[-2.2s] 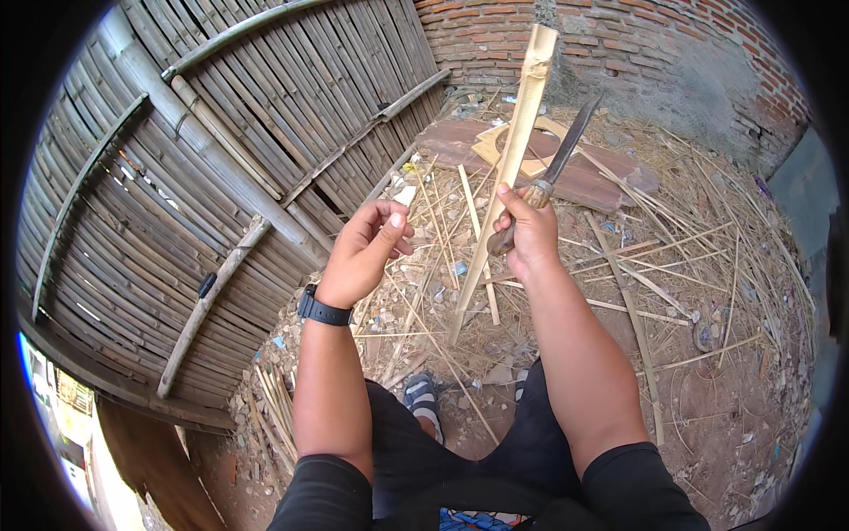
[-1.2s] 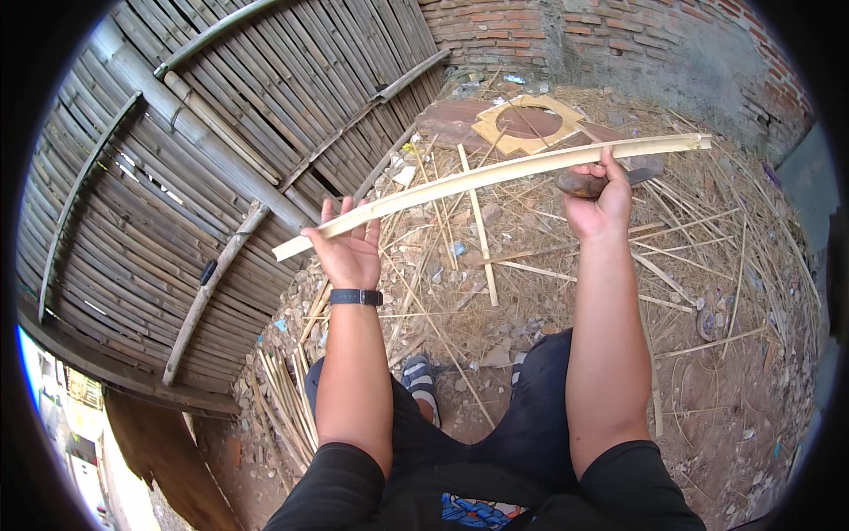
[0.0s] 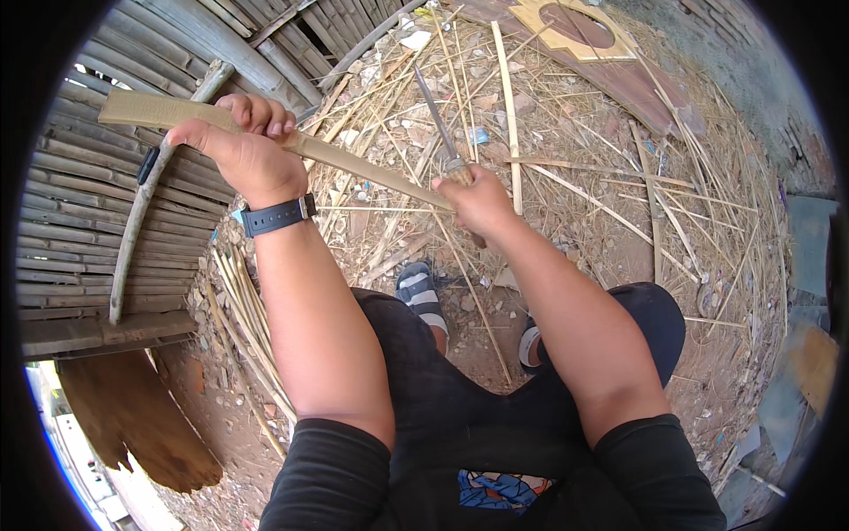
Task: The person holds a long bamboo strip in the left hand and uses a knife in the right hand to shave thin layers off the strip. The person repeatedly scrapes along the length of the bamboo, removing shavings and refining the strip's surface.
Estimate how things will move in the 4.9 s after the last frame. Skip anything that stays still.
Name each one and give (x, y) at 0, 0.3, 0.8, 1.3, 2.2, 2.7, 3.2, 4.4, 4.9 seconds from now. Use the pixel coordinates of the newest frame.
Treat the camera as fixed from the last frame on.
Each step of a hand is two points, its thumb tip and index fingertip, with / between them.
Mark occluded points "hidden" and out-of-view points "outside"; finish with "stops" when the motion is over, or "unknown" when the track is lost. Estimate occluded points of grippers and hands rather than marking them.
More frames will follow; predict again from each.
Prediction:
long bamboo strip: (334, 157) (333, 158) (344, 156) (341, 158) (373, 160) (360, 170) (362, 169) (357, 175) (329, 154)
large knife with wooden handle: (448, 149) (409, 223) (426, 228) (427, 228) (462, 241) (444, 239) (429, 231) (464, 244) (476, 198)
left hand: (163, 143)/(252, 114) (147, 157)/(232, 128) (147, 145)/(238, 115) (126, 168)/(220, 127) (189, 131)/(268, 113) (187, 146)/(250, 134) (188, 145)/(252, 133) (188, 152)/(248, 143) (125, 221)/(181, 168)
right hand: (441, 185)/(460, 184) (422, 267)/(432, 252) (440, 277)/(445, 264) (437, 268)/(446, 253) (468, 282)/(478, 273) (461, 283)/(470, 271) (446, 275)/(453, 262) (462, 289)/(472, 278) (463, 234)/(486, 226)

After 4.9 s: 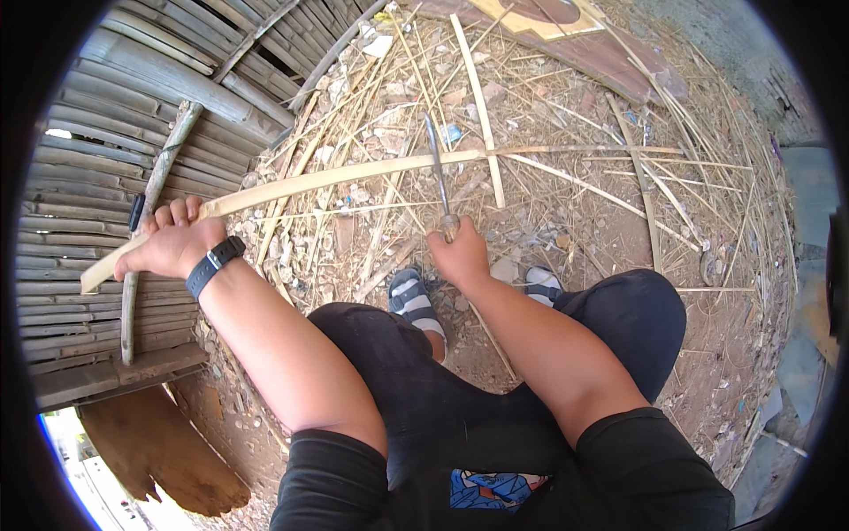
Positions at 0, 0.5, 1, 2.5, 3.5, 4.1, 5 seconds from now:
long bamboo strip: (285, 187) (257, 164) (285, 146) (344, 180) (305, 202) stops
large knife with wooden handle: (444, 199) (609, 114) (439, 131) (586, 79) (465, 227) (429, 236) (468, 250)
left hand: (116, 283)/(155, 227) (118, 404)/(117, 351) (112, 390)/(115, 340) (157, 193)/(239, 156) (147, 227)/(201, 199) (149, 226)/(199, 204) (155, 220)/(206, 198)
right hand: (436, 238)/(460, 225) (600, 144)/(609, 136) (511, 165)/(510, 136) (574, 117)/(588, 113) (457, 258)/(469, 254) (444, 279)/(457, 270) (467, 287)/(478, 280)

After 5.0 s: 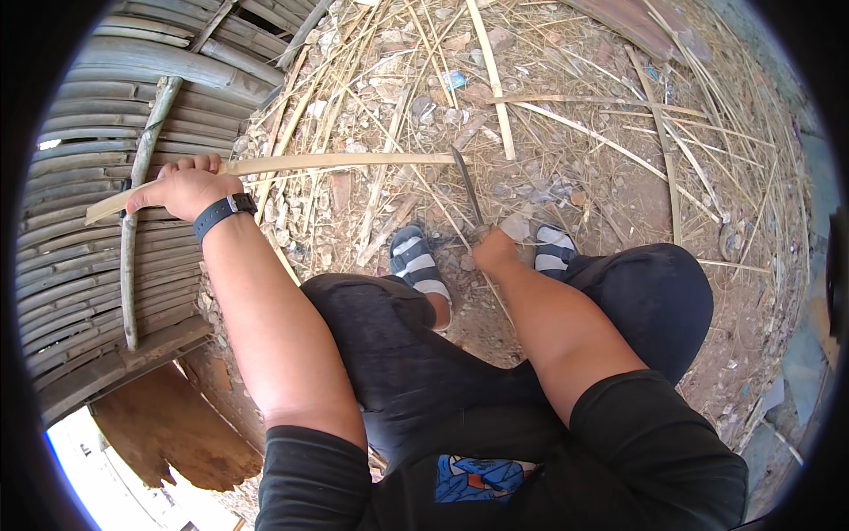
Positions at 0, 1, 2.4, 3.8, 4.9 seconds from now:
large knife with wooden handle: (474, 206) (414, 195) (473, 211) (475, 203) (481, 213)
left hand: (123, 214)/(175, 178) (123, 211)/(177, 172) (105, 200)/(172, 151) (113, 175)/(182, 142) (111, 183)/(180, 147)
right hand: (472, 246)/(485, 239) (441, 241)/(452, 224) (468, 241)/(488, 237) (470, 239)/(481, 235) (487, 252)/(500, 241)

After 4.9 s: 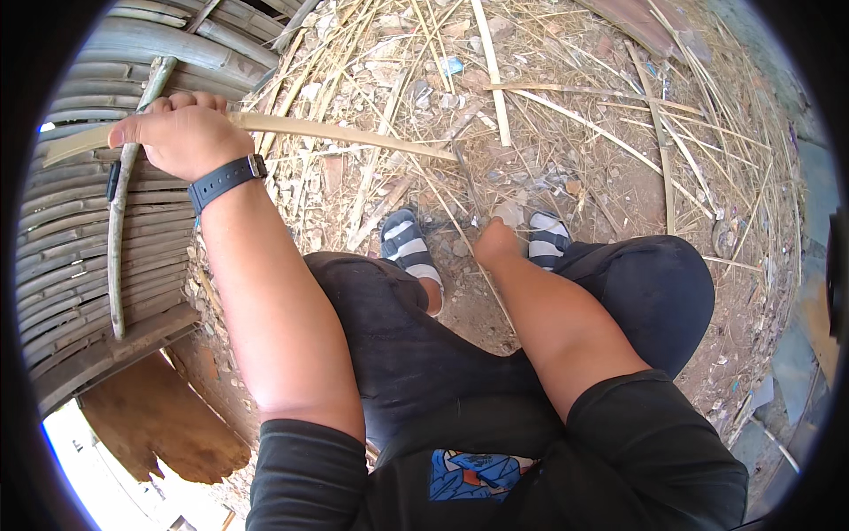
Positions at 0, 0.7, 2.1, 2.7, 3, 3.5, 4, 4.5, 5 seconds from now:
large knife with wooden handle: (475, 199) (473, 198) (473, 195) (470, 193) (423, 159) (401, 164) (439, 194) (435, 178) (465, 190)
left hand: (99, 151)/(173, 116) (104, 148)/(175, 121) (106, 149)/(174, 115) (106, 158)/(174, 115) (104, 167)/(170, 126) (109, 167)/(170, 132) (109, 160)/(171, 121) stops
right hand: (480, 238)/(493, 228) (478, 241)/(491, 231) (470, 232)/(481, 227) (464, 231)/(480, 224) (438, 215)/(455, 197) (423, 215)/(433, 195) (446, 230)/(461, 216) (433, 215)/(444, 203) (455, 228)/(468, 215)

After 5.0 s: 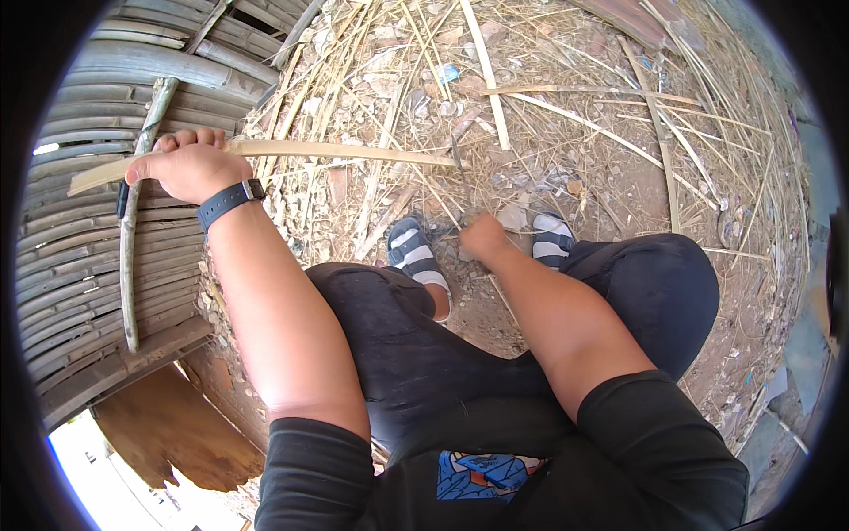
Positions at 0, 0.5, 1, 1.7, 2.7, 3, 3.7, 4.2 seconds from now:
large knife with wooden handle: (467, 196) (435, 196) (420, 192) (462, 198) (419, 152) (422, 167) (340, 171) (401, 180)
left hand: (121, 181)/(175, 147) (127, 193)/(173, 159) (128, 195)/(174, 160) (122, 185)/(173, 144) (111, 172)/(176, 124) (110, 174)/(175, 125) (115, 175)/(174, 132) (114, 177)/(174, 132)
right hand: (459, 234)/(471, 220) (443, 237)/(452, 224) (429, 237)/(436, 221) (457, 236)/(468, 224) (432, 206)/(435, 193) (428, 211)/(437, 198) (379, 222)/(383, 202) (412, 226)/(425, 211)

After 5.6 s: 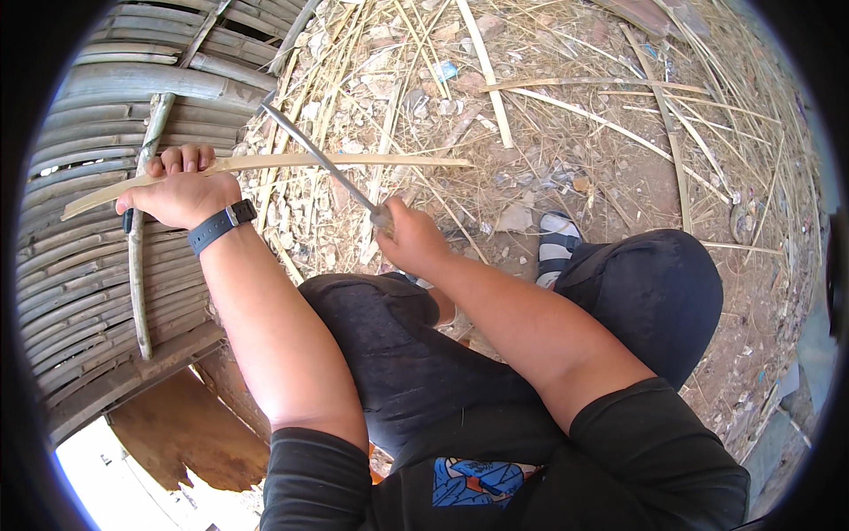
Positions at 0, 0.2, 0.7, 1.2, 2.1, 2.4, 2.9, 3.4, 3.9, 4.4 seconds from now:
long bamboo strip: (281, 161) (280, 160) (282, 159) (279, 153) (267, 151) (268, 147) (258, 137) (222, 124) (268, 99) (191, 181)
large knife with wooden handle: (352, 189) (447, 190) (435, 183) (406, 180) (436, 175) (328, 164) (412, 162) (413, 64) outside (478, 33)
left hand: (111, 212)/(160, 165) (111, 215)/(160, 164) (106, 218)/(162, 167) (100, 217)/(158, 163) (99, 215)/(162, 160) (98, 213)/(162, 155) (100, 201)/(172, 142) (112, 163)/(207, 108) (223, 16)/(264, 12) unknown
right hand: (386, 235)/(394, 213) (441, 227)/(455, 213) (436, 228)/(448, 210) (421, 227)/(434, 210) (431, 220)/(440, 206) (363, 217)/(373, 200) (412, 210)/(425, 199) (386, 126)/(401, 118) (476, 69)/(515, 59) (476, 125)/(486, 95)

